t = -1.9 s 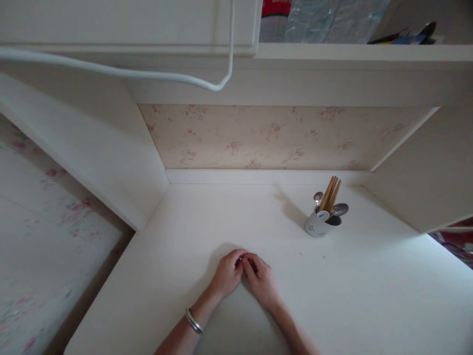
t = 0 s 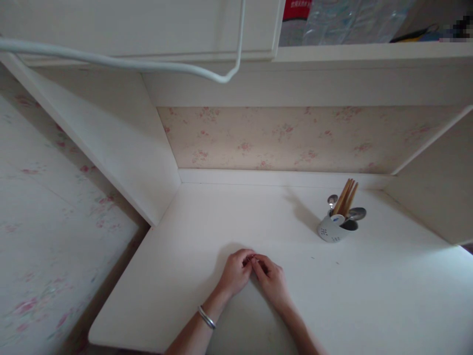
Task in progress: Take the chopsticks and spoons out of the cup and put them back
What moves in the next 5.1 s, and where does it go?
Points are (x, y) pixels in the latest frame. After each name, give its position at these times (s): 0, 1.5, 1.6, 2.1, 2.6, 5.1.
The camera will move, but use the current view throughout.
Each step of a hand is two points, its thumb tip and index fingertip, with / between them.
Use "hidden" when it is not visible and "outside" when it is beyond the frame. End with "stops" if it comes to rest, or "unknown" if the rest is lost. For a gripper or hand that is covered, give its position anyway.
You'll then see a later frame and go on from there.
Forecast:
perforated metal cup: (333, 229) (323, 235) (302, 246) (256, 307) (254, 322) (263, 244)
large metal spoon: (356, 214) (334, 214) (307, 220) hidden hidden (204, 201)
small metal spoon: (332, 201) (310, 204) (286, 215) hidden hidden (217, 206)
white ceramic spoon: (338, 219) (321, 224) (300, 233) (244, 259) (222, 250) (198, 200)
left hand: (252, 261)/(260, 257) (248, 247)/(248, 244) (244, 242)/(244, 233) (231, 244)/(236, 239) (226, 231)/(223, 226) (214, 216)/(214, 204)
right hand: (254, 261)/(250, 258) (309, 231)/(325, 224) (294, 244)/(303, 232) (257, 272)/(243, 288) (259, 299)/(244, 309) (265, 242)/(265, 231)

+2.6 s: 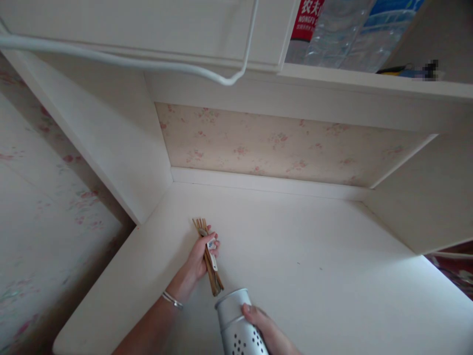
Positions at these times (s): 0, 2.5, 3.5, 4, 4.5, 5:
perforated metal cup: (241, 325) (252, 246) (228, 189) stops
wooden chopstick: hidden (206, 216) (202, 208) (195, 212) stops
large metal spoon: hidden (196, 201) (185, 192) (183, 200) stops
white ceramic spoon: (212, 252) (189, 200) (179, 191) (182, 195) stops
left hand: (216, 233)/(214, 228) (205, 218)/(205, 206) (194, 205)/(192, 199) (239, 242)/(242, 240) (248, 257)/(251, 267) (247, 257)/(251, 267)
right hand: (246, 302)/(230, 313) (256, 245)/(255, 235) (222, 200)/(237, 187) (235, 255)/(229, 254) (239, 273)/(232, 269) (240, 272)/(232, 268)

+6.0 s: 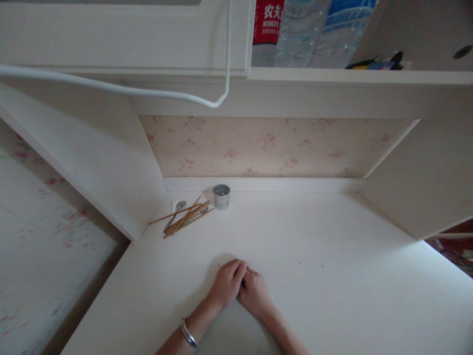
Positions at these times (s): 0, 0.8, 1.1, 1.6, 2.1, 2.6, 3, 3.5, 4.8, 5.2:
perforated metal cup: (221, 196) (221, 196) (221, 196) (221, 196) (221, 196) (221, 196) (221, 196) hidden (245, 249) (245, 249)
wooden chopstick: (175, 213) (175, 213) (175, 213) (167, 216) (170, 225) (161, 259) (161, 260) (167, 255) stops
wooden chopstick: (187, 214) (187, 214) (187, 214) (191, 217) (196, 221) (202, 226) (197, 237) (201, 264) stops
wooden chopstick: (190, 222) (190, 222) (190, 222) (196, 217) (206, 222) (207, 250) (205, 254) (191, 271) stops
small metal spoon: (203, 211) (203, 211) (203, 211) (203, 215) (203, 219) (203, 246) stops
white ceramic spoon: (174, 206) (174, 206) (174, 206) (178, 208) (181, 210) (172, 237) stops
left hand: (245, 263)/(248, 275) (244, 263)/(248, 274) (240, 257)/(243, 262) (203, 208)/(198, 201) (203, 221)/(201, 215) (200, 249)/(196, 239) (200, 250)/(197, 239) (230, 291)/(235, 289) (233, 291)/(237, 293) (190, 254)/(194, 256)
right hand: (240, 281)/(232, 277) (239, 281)/(232, 278) (236, 278)/(231, 278) (234, 274)/(230, 279) (235, 281)/(232, 286) (234, 284)/(231, 289) (231, 246)/(229, 238) unknown

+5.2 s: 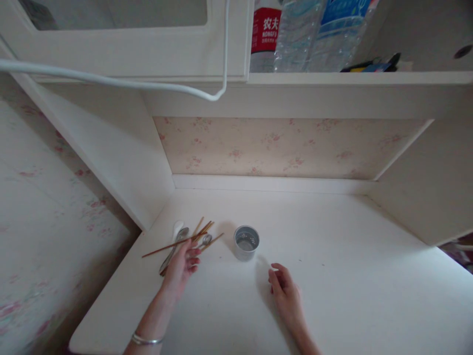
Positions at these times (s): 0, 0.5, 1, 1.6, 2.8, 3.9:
wooden chopstick: (174, 244) (175, 245) (186, 231) (240, 207) (247, 221) (249, 226)
left hand: (194, 243)/(198, 246) (185, 235)/(184, 242) (194, 232)/(192, 233) (242, 208)/(243, 207) (247, 221)/(248, 221) unknown
right hand: (271, 273)/(270, 268) (267, 272)/(264, 270) (266, 272)/(263, 272) (267, 272)/(262, 271) (265, 273)/(261, 274) (197, 252)/(195, 250)

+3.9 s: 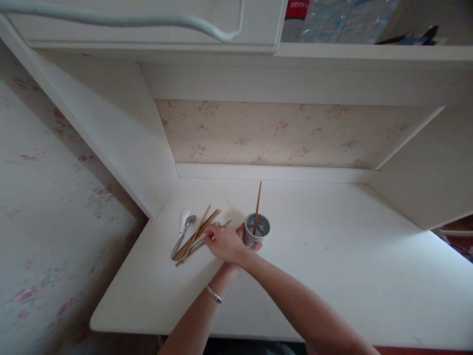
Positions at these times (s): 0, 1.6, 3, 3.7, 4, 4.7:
wooden chopstick: (195, 235) (279, 202) (265, 210) (264, 216) stops
wooden chopstick: (196, 234) (196, 234) (196, 234) (196, 234) (196, 234) (206, 227)
right hand: (210, 237)/(206, 235) (280, 198)/(278, 196) (267, 209)/(261, 209) (260, 242)/(268, 219) (253, 248)/(263, 228) (255, 248)/(263, 227)

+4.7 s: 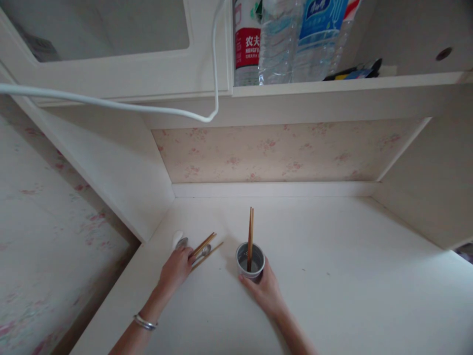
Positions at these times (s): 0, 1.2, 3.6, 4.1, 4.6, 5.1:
wooden chopstick: (195, 251) (238, 222) (244, 248) stops
wooden chopstick: (200, 262) (200, 262) (200, 262) (197, 272) (239, 239) (285, 236)
left hand: (195, 255)/(195, 257) (239, 224)/(240, 220) unknown
right hand: (243, 276)/(253, 251) (243, 277)/(253, 250) (192, 276)/(196, 269) (194, 277)/(191, 275) (222, 262)/(225, 248) (279, 239)/(280, 230)

